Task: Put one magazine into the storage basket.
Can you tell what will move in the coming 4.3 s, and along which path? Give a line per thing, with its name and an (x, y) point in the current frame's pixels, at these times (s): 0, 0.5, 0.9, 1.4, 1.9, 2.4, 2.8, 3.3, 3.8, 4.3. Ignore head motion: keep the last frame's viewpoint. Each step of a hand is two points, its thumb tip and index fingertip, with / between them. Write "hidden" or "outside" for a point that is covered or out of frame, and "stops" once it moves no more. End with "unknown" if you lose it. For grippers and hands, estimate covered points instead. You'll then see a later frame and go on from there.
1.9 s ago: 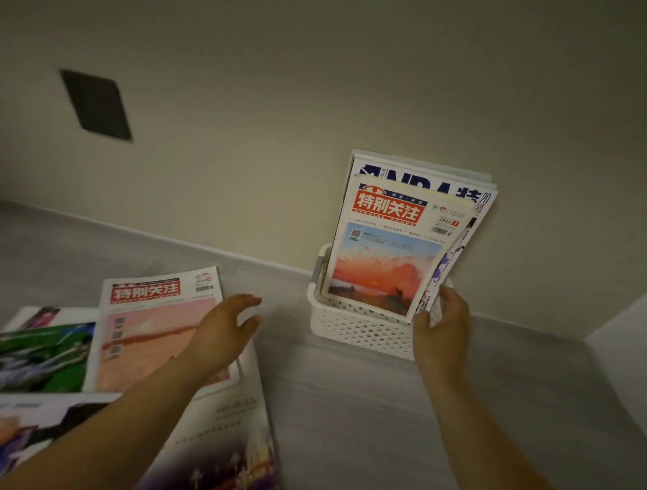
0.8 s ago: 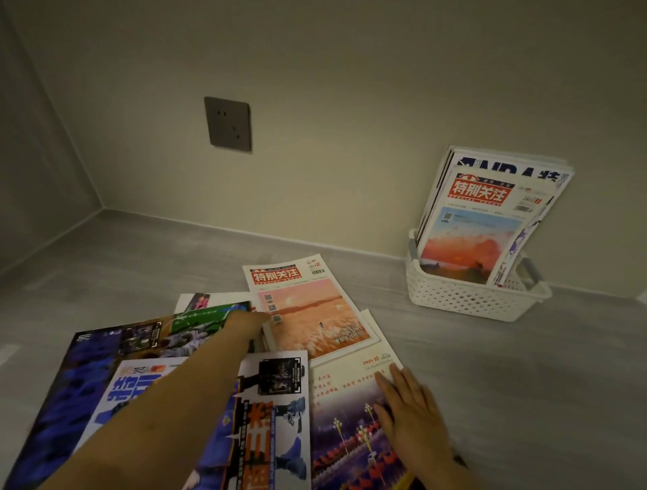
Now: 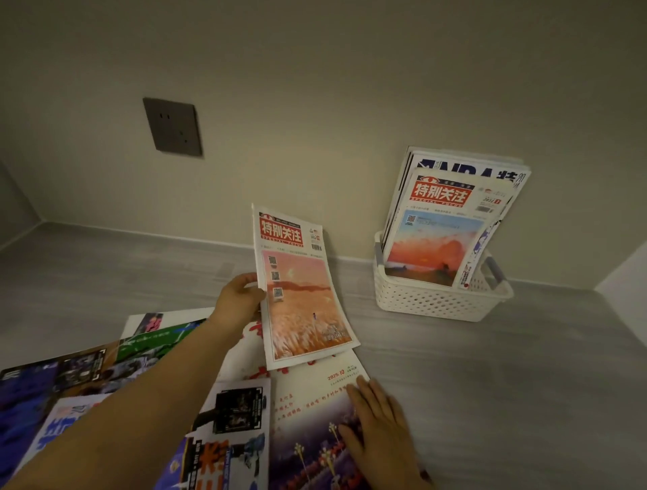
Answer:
Special Focus magazine with pink field cover: (301, 288) (360, 227) (460, 200) (455, 228) (435, 233) stops
white NBA magazine with three players: (197, 445) (197, 445) (197, 445) (197, 445) (197, 445) (197, 445) (197, 445) (197, 445) outside outside
left hand: (262, 290)/(268, 278) (296, 241)/(309, 225) (394, 209)/(395, 197) (405, 230)/(403, 228) (391, 235)/(389, 236) (402, 233)/(394, 220) (401, 238)/(392, 225) (241, 385)/(239, 367) outside outside/(51, 471)
right hand: (333, 433)/(344, 397) (422, 281)/(405, 274) (485, 240)/(481, 230) (479, 256)/(475, 249) (465, 242)/(467, 231) (467, 240)/(489, 223) (464, 244)/(486, 220) (361, 354)/(364, 316) (289, 438)/(285, 394) (302, 429)/(298, 395)

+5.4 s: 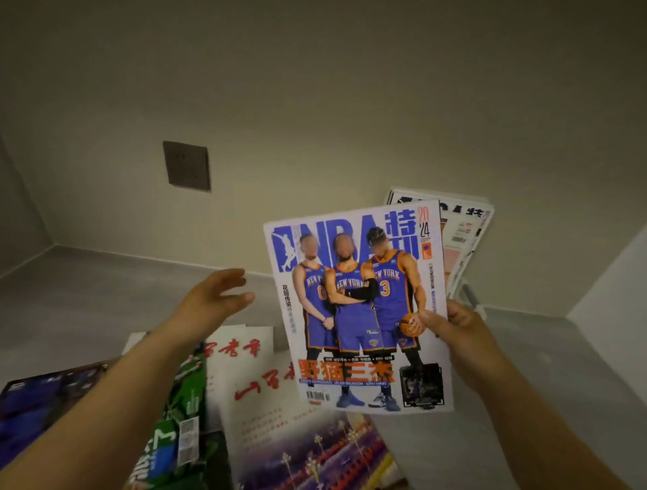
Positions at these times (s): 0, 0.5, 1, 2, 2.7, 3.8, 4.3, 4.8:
white NBA magazine with three players: (362, 308) (464, 250) (477, 189) (434, 237) (431, 251) (423, 253) stops
white magazine with purple night street cover: (298, 429) (298, 429) (298, 429) (298, 429) (298, 429) (298, 429) (313, 444) (350, 347)
left hand: (255, 295)/(248, 267) (397, 272)/(397, 259) (421, 230)/(424, 217) (385, 251)/(381, 249) (380, 257)/(370, 244) (224, 451)/(223, 419) (268, 433)/(270, 412) (290, 344)/(295, 322)
right hand: (414, 315)/(409, 305) (498, 267)/(496, 255) (520, 208)/(512, 199) (466, 249)/(462, 244) (457, 275)/(461, 265) (316, 439)/(323, 397) (320, 439)/(330, 402) (393, 355)/(386, 350)

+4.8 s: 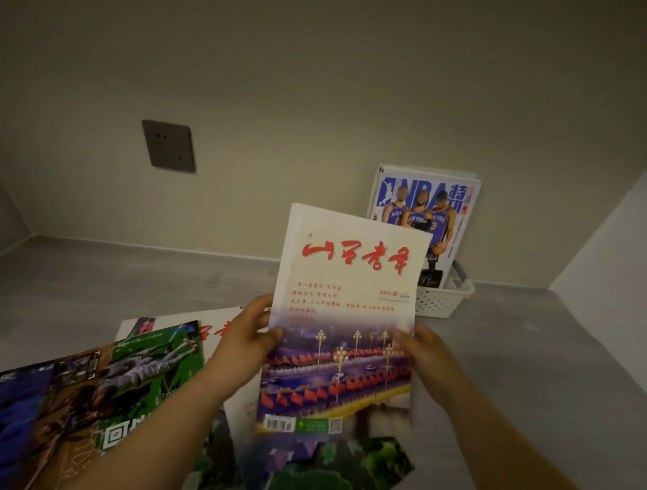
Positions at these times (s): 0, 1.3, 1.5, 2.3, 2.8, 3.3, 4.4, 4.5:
white magazine with purple night street cover: (344, 323) (413, 237) (413, 236) (421, 229) (421, 229) (421, 229) hidden hidden
white magazine with green lake cover: (323, 460) (323, 460) (323, 460) (323, 460) (320, 423) (352, 360) (420, 234) (421, 236)
left hand: (285, 321)/(290, 299) (367, 238)/(359, 225) (369, 238)/(365, 218) (278, 440)/(267, 411) (243, 416)/(246, 407) (293, 357)/(313, 337) (367, 237)/(365, 235) (370, 238)/(368, 237)
right hand: (387, 328)/(379, 324) (452, 246)/(453, 242) (447, 243)/(449, 239) (343, 460)/(358, 416) (355, 405)/(365, 368) (381, 357)/(379, 344) (449, 252)/(445, 248) (451, 254)/(450, 250)

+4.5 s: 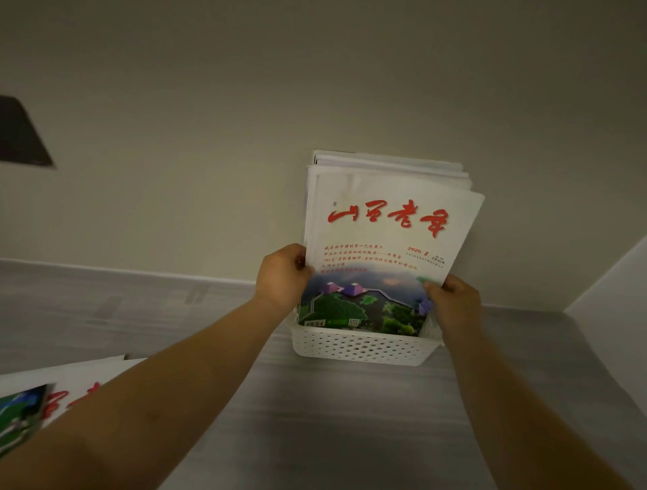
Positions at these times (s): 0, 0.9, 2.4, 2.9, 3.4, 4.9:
dark NBA magazine with game photo: (20, 414) (20, 414) outside outside (310, 353) (377, 256)
left hand: (306, 259)/(307, 255) outside outside outside (163, 348)/(149, 349) (301, 272)/(293, 252)
right hand: (425, 281)/(425, 273) (214, 432)/(237, 373) outside/(82, 470) (55, 487)/(64, 409) (384, 341)/(381, 341) (421, 288)/(453, 257)

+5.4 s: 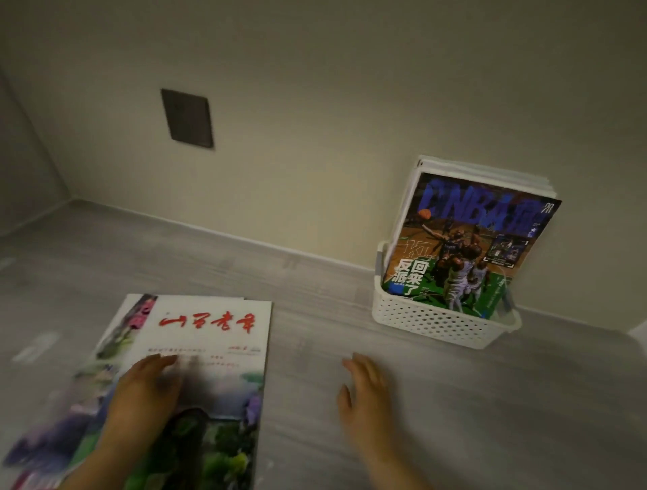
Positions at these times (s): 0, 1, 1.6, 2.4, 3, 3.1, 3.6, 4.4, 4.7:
white magazine with green lake cover: (192, 389) (188, 370) (443, 244) (471, 256) (464, 244) (464, 243) (489, 191) stops
English magazine with woman on cover: (86, 389) (86, 389) (86, 389) (86, 389) (86, 389) (86, 389) (86, 389) (125, 397) (140, 352)
left hand: (176, 386)/(172, 366) (125, 369)/(134, 339) (338, 270)/(340, 261) (399, 262)/(397, 259) (397, 255)/(395, 232) (395, 261)/(386, 234) (172, 375)/(182, 359) (69, 380)/(72, 372) (92, 341)/(96, 332)
right hand: (341, 381)/(342, 352) (242, 420)/(273, 381) (490, 304)/(483, 291) (506, 302)/(502, 288) (494, 284)/(505, 264) (492, 288)/(507, 266) (351, 376)/(349, 352) (252, 409)/(269, 372) (260, 374)/(285, 352)

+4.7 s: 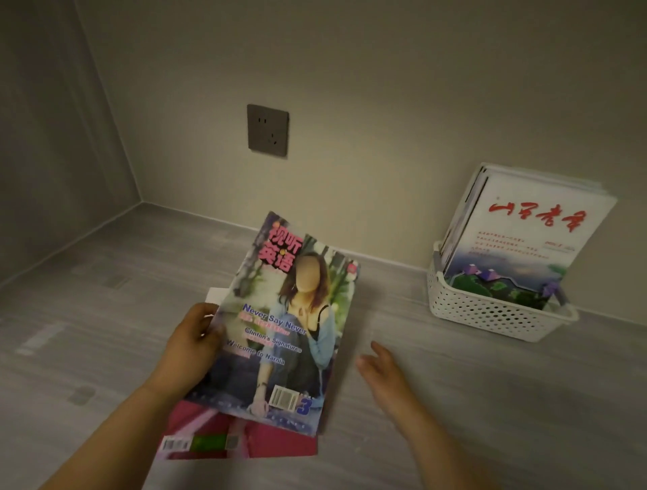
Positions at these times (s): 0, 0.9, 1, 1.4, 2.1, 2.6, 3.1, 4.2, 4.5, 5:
English magazine with woman on cover: (281, 325) (526, 225) (520, 237) (509, 256) (525, 253) (525, 253) (525, 253) (525, 253) (525, 253) hidden
white and magenta magazine: (238, 434) (238, 434) (238, 434) (238, 434) (238, 434) (238, 434) (248, 369) (561, 202) (562, 225) (523, 243)
left hand: (221, 320)/(225, 313) (472, 235)/(471, 235) (468, 245)/(466, 246) (447, 267)/(447, 268) (397, 301)/(394, 296) (233, 375)/(198, 348) (201, 364)/(191, 355) (480, 216)/(478, 205) (490, 227)/(490, 218) (457, 260)/(453, 255)
right hand: (353, 356)/(366, 339) (590, 250)/(581, 243) (576, 260)/(572, 249) (537, 282)/(532, 280) (521, 304)/(523, 287) (386, 382)/(389, 353) (385, 385)/(386, 356) (568, 247)/(572, 234) (557, 269)/(558, 260) (534, 281)/(539, 273)

